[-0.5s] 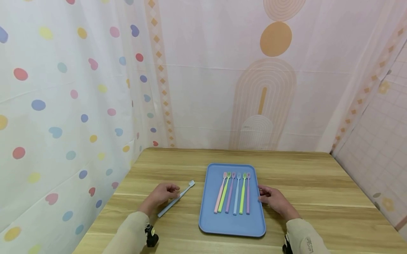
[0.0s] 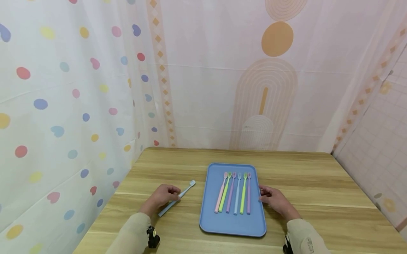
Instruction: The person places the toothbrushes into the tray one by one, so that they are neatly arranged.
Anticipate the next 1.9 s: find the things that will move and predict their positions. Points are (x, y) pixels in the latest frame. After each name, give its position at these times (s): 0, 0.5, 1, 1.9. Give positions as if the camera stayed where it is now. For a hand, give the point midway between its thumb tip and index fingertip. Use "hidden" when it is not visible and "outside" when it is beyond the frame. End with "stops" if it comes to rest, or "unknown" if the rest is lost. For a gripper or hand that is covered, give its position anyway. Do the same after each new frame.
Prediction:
light blue toothbrush: (177, 198) (178, 197) (180, 192) (189, 181)
left hand: (171, 195) (172, 196) (171, 191) (182, 180)

